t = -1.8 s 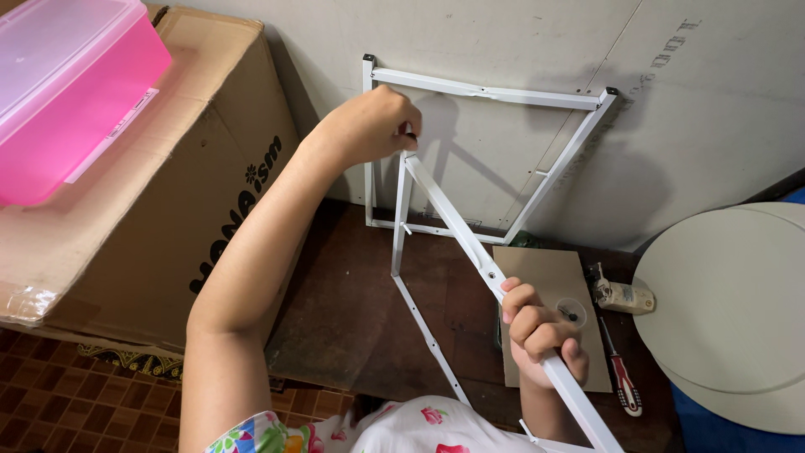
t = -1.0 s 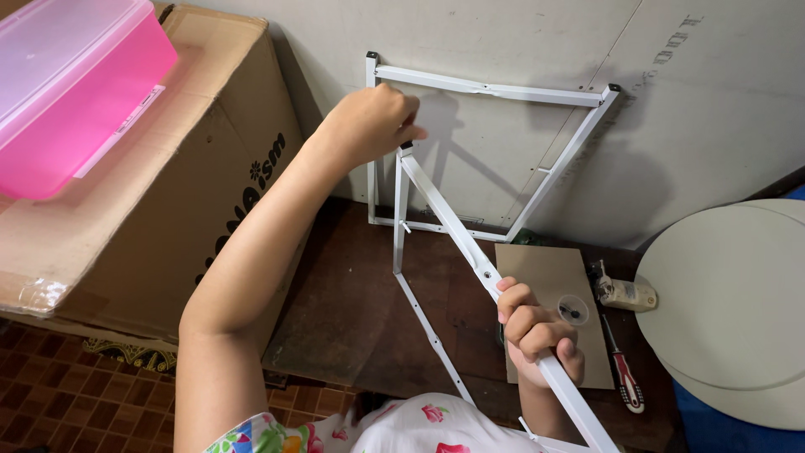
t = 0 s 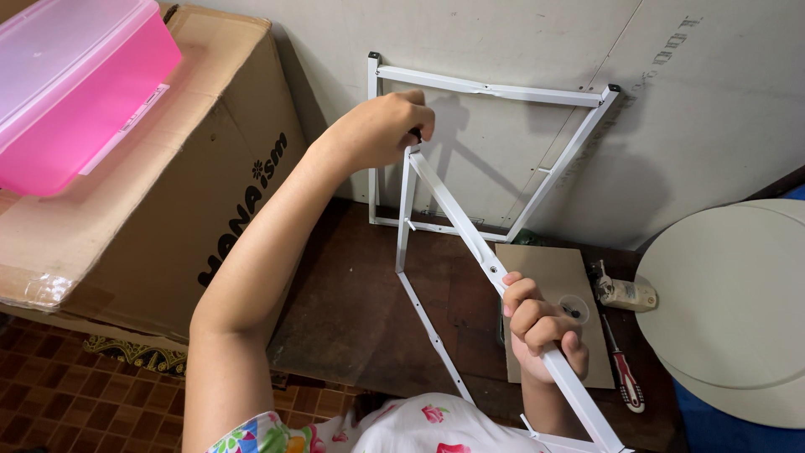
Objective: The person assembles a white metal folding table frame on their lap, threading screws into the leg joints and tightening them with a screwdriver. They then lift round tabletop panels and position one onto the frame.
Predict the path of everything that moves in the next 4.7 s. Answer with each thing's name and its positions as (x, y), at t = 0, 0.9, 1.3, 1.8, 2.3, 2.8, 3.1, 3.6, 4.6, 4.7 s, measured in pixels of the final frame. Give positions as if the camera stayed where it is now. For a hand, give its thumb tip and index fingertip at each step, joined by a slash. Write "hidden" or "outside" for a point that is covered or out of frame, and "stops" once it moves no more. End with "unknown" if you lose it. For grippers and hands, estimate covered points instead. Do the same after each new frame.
white metal leg frame: (492, 279) (488, 282) (493, 282) (493, 283) (493, 282) (494, 279) (491, 274) (494, 275) (479, 299) (494, 281)
black screw-in foot: (415, 133) (415, 137) (415, 139) (414, 139) (377, 225) (357, 272) (348, 292) (388, 280) hidden hidden
black screw-in foot: hidden hidden hidden hidden hidden hidden hidden hidden outside (639, 451)
left hand: (414, 142)/(421, 135) (431, 135)/(398, 128) (401, 146)/(428, 136) (406, 148)/(426, 131) (430, 131)/(393, 128) (352, 214)/(354, 204) (348, 285)/(349, 280) (387, 283)/(388, 275) (521, 333)/(522, 291) (539, 336)/(538, 292)
right hand: (572, 334)/(536, 349) (570, 341)/(533, 355) (575, 338)/(536, 354) (573, 340)/(536, 355) (573, 339)/(536, 354) (576, 334)/(541, 349) (577, 326)/(541, 341) (576, 327)/(542, 340) (456, 317)/(455, 305) (469, 327)/(471, 314)

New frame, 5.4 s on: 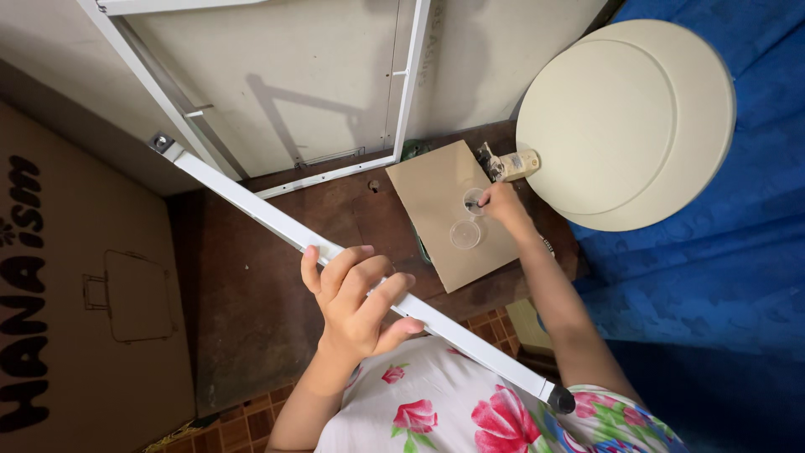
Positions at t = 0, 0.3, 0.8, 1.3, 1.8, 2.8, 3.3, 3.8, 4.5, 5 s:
white metal leg frame: (346, 262) (343, 261) (338, 253) (289, 261) (207, 248) (187, 237) (182, 241) (172, 244) stops
black screw-in foot: (562, 400) (559, 395) (549, 382) hidden hidden (319, 298) (313, 310) (314, 315) (320, 308) (319, 309)
left hand: (426, 323)/(405, 279) (425, 320)/(405, 275) (420, 309)/(391, 267) (351, 265)/(329, 234) (205, 202)/(191, 198) (275, 230)/(259, 234) (265, 234)/(262, 237) stops
right hand: (484, 207)/(480, 201) (475, 206)/(471, 199) (540, 248)/(518, 239) (464, 363)/(446, 333) (305, 314)/(294, 293) (308, 288)/(256, 205) (291, 302)/(252, 175) (303, 302)/(260, 172) (284, 305)/(242, 181) (302, 288)/(271, 201)

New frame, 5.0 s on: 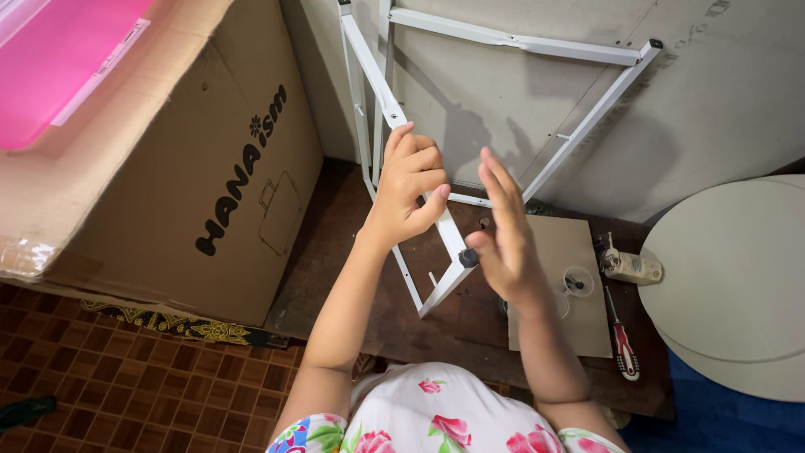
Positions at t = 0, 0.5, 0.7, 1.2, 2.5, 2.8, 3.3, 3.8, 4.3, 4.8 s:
white metal leg frame: (395, 161) (397, 161) (397, 162) (396, 164) (425, 167) (428, 159) (409, 165) (407, 159) (405, 156) (411, 165)
black screw-in foot: (469, 258) hidden hidden hidden (479, 245) (482, 249) (487, 255) (476, 242) (467, 231) (479, 240)
left hand: (449, 193)/(437, 191) (457, 193)/(445, 191) (456, 196)/(444, 193) (451, 197)/(440, 192) (496, 251)/(473, 233) (492, 259)/(518, 235) (485, 282)/(508, 243) (479, 245)/(480, 233) (487, 238)/(470, 223) (478, 254)/(490, 237)
right hand: (474, 233)/(480, 167) (461, 235)/(454, 224) (459, 251)/(445, 237) (452, 270)/(443, 262) (456, 263)/(436, 259) (462, 267)/(445, 241) (454, 268)/(431, 257) (448, 257)/(431, 251) (444, 256)/(428, 249) (444, 254)/(426, 236)

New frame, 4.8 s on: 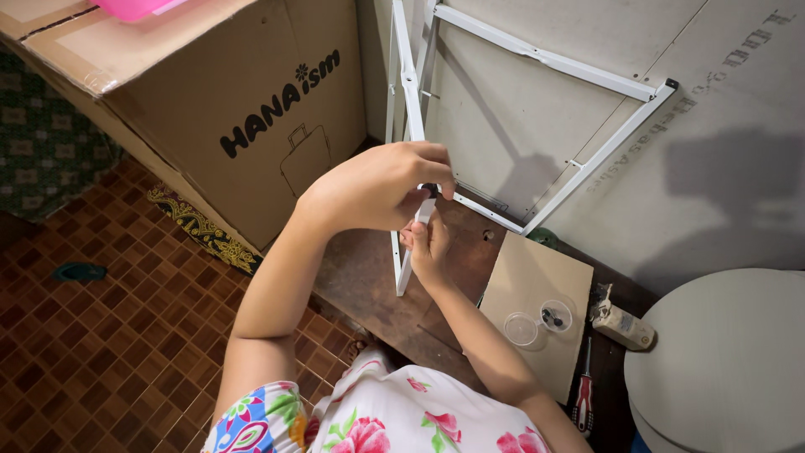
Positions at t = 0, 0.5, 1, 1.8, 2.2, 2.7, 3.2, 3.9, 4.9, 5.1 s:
white metal leg frame: (413, 136) (409, 139) (410, 142) (409, 138) (409, 139) (413, 136) (414, 137) (421, 153) (422, 163) (425, 160)
black screw-in foot: (430, 190) (429, 188) (428, 187) (424, 187) (425, 181) (428, 183) (426, 166) (468, 206) (558, 337) (553, 335)
left hand: (426, 203)/(441, 190) (440, 184)/(423, 173) (430, 197)/(434, 184) (425, 199)/(429, 184) (427, 194)/(430, 186) (422, 195)/(436, 184) (439, 186)/(438, 174) (461, 213)/(476, 197) (437, 228)/(456, 218) (437, 228)/(458, 219)
right hand: (418, 225)/(410, 209) (413, 221)/(403, 218) (413, 219)/(405, 211) (414, 220)/(407, 219) (416, 219)/(407, 216) (416, 218)/(409, 217) (417, 222)/(408, 217) (476, 215)/(467, 194) (562, 338)/(564, 334) (558, 339)/(558, 335)

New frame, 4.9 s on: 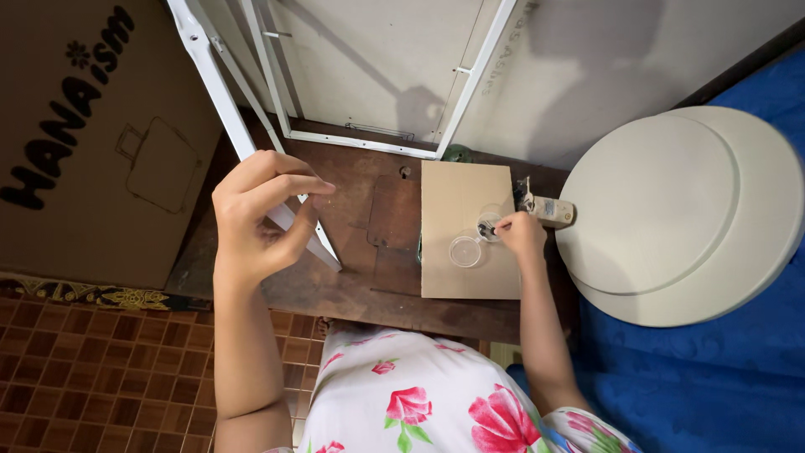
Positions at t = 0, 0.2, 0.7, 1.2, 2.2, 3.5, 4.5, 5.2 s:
white metal leg frame: (245, 132) (246, 129) (252, 123) (285, 110) (248, 116) (175, 115) (167, 107) (158, 102)
white metal leg frame: (371, 38) (371, 38) (371, 38) (371, 38) (371, 38) (371, 38) (414, 59) (380, 121)
left hand: (309, 205)/(323, 187) (310, 203)/(327, 186) (308, 179)/(325, 168) (329, 205)/(300, 172) (293, 250)/(289, 225) (165, 236)/(149, 222) (161, 235)/(143, 222) (225, 283)/(150, 276)
right hand: (496, 230)/(496, 225) (494, 230)/(493, 227) (493, 234)/(496, 228) (448, 262)/(448, 257) (229, 237)/(209, 198) (379, 63)/(397, 42) (503, 50)/(505, 56) outside

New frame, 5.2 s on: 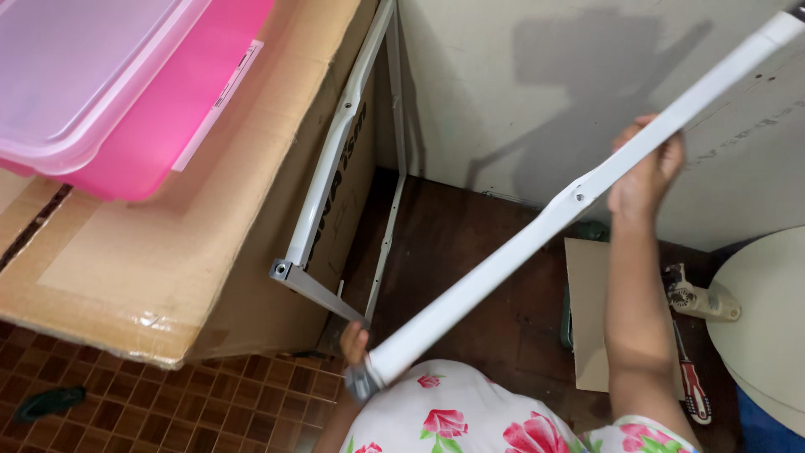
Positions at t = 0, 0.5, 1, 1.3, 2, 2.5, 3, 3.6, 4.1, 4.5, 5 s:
white metal leg frame: (560, 220) (429, 196) (374, 187) (373, 187) (362, 189) (368, 196) stops
smaller round cream tabletop panel: (776, 325) (776, 325) (776, 325) (776, 325) (776, 325) (776, 325) (776, 325) (803, 331) (791, 323) outside outside
left hand: (411, 362)/(370, 354) (381, 353)/(382, 343) (379, 335)/(371, 322) (379, 332)/(369, 317) (362, 333)/(347, 316) (405, 343)/(396, 343) (498, 341)/(509, 330) (517, 349)/(526, 338) (508, 351)/(515, 342) (506, 347)/(511, 338) (523, 343)/(525, 326)
right hand: (652, 122)/(638, 126) (463, 89)/(462, 83) (397, 78)/(402, 73) (393, 79)/(398, 73) (419, 133)/(419, 123) (537, 275)/(531, 266) (774, 390)/(801, 386) outside outside outside outside

